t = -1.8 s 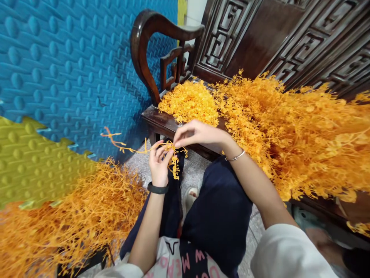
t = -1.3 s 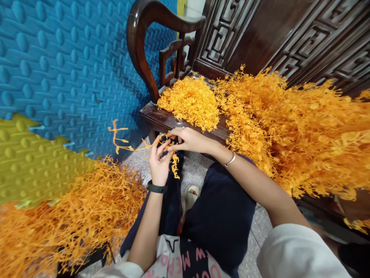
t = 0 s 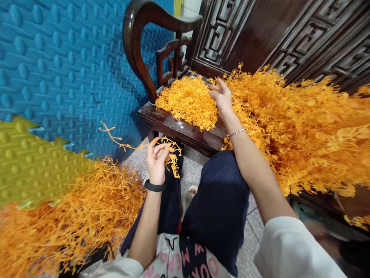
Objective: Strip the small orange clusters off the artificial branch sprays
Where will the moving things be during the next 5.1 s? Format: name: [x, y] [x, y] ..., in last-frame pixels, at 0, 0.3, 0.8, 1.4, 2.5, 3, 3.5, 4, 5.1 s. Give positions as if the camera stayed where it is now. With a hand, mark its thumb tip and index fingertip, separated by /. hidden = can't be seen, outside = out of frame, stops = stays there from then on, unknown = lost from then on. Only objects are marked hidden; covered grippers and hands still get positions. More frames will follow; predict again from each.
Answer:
orange artificial branch spray: [156, 144] [155, 143] [158, 141] [157, 144] [162, 153] [167, 145] [162, 140] [168, 148] [165, 148]
left hand: [169, 148]/[158, 139] [172, 149]/[157, 138] [175, 148]/[164, 139] [166, 147]/[160, 139] [150, 142]/[176, 148] [153, 142]/[180, 149] [160, 142]/[173, 146] [165, 145]/[175, 155] [168, 149]/[172, 158]
right hand: [208, 88]/[209, 80] [186, 119]/[183, 121] [171, 145]/[180, 147] [206, 93]/[207, 93] [168, 157]/[165, 154] [165, 138]/[168, 143] [160, 129]/[160, 136] [214, 83]/[211, 87] [207, 88]/[206, 92]

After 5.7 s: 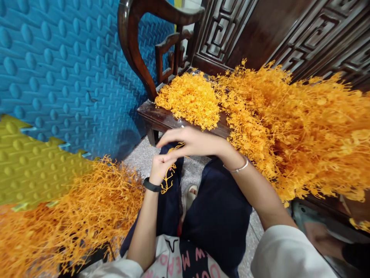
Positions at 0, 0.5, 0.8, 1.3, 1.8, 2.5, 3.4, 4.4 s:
orange artificial branch spray: [169, 164] [168, 163] [177, 154] [168, 143] [160, 148] [166, 153] [169, 161] [161, 145]
left hand: [178, 156]/[169, 169] [175, 152]/[169, 166] [178, 149]/[179, 163] [150, 142]/[166, 137] [146, 142]/[162, 139] [165, 147]/[168, 145] [142, 145]/[147, 146] [129, 147]/[137, 140]
right hand: [169, 146]/[167, 142] [164, 147]/[169, 149] [189, 88]/[190, 95] [204, 91]/[210, 69] [166, 157]/[163, 150] [167, 137]/[169, 137] [204, 88]/[207, 83] [187, 113]/[190, 112]

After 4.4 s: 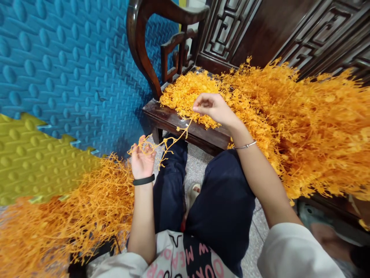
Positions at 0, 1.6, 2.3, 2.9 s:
orange artificial branch spray: hidden hidden [245, 97] [265, 81]
left hand: [135, 144]/[143, 138] [169, 156]/[170, 155] [174, 160]/[171, 159] [167, 154]/[167, 154]
right hand: [192, 111]/[195, 110] [165, 163]/[155, 159] [243, 102]/[243, 93] [288, 65]/[286, 61]

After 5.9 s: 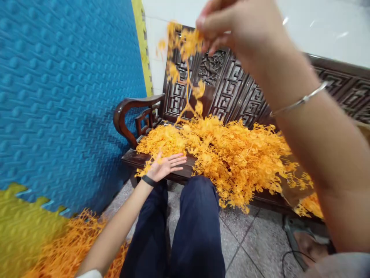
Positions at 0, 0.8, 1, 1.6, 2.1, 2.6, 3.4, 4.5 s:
orange artificial branch spray: [186, 97] [139, 192] [131, 205] [137, 191] [147, 195] [148, 195] [148, 196] [153, 193]
left hand: [163, 148]/[182, 154] [77, 208]/[93, 191] [98, 198]/[110, 193] [139, 185]/[141, 186] [146, 186]/[148, 189] [148, 185]/[150, 188] [146, 186]/[148, 188] [152, 185]/[153, 187]
right hand: outside/[194, 31] [163, 164]/[165, 162] [154, 190]/[154, 187] [136, 175]/[138, 173] [163, 135]/[163, 133] [189, 138]/[184, 136] [206, 139]/[205, 139] [150, 166]/[153, 167]

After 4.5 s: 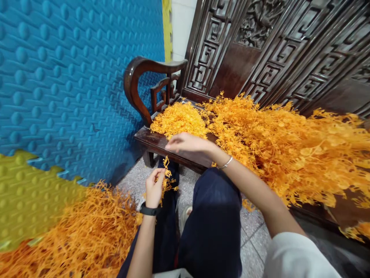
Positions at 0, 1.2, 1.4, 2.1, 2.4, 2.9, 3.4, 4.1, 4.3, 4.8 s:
orange artificial branch spray: [166, 179] [163, 186] [161, 186] [166, 183] [161, 186] [164, 184] [163, 186] stops
left hand: [166, 170]/[167, 172] [159, 170]/[161, 172] [157, 170]/[160, 172] [164, 170]/[167, 174] [157, 171]/[160, 175] [164, 170]/[165, 171] [162, 171]/[163, 174] [163, 169]/[161, 170] [161, 169]/[160, 171] [157, 169]/[156, 171]
right hand: [167, 149]/[169, 150] [173, 129]/[172, 125] [161, 176]/[167, 175] [166, 151]/[172, 154] [167, 150]/[172, 156] [166, 158]/[171, 161] [191, 113]/[193, 119] [164, 177]/[171, 176] [164, 175]/[169, 174] [159, 181]/[164, 183]

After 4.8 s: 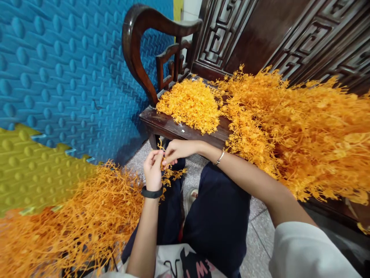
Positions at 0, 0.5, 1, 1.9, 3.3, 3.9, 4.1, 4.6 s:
orange artificial branch spray: [169, 171] [173, 170] [172, 168] [171, 164] [165, 175] [168, 176] [168, 179] [164, 179]
left hand: [163, 152]/[162, 154] [174, 154]/[175, 158] [168, 151]/[172, 153] [170, 153]/[171, 156] [153, 151]/[166, 155] [168, 153]/[171, 163] [164, 151]/[167, 162] [157, 154]/[166, 157]
right hand: [165, 164]/[170, 167] [189, 113]/[193, 117] [190, 106]/[187, 94] [179, 139]/[186, 144] [168, 156]/[172, 160] [168, 134]/[175, 140] [164, 133]/[171, 139] [197, 87]/[196, 89]

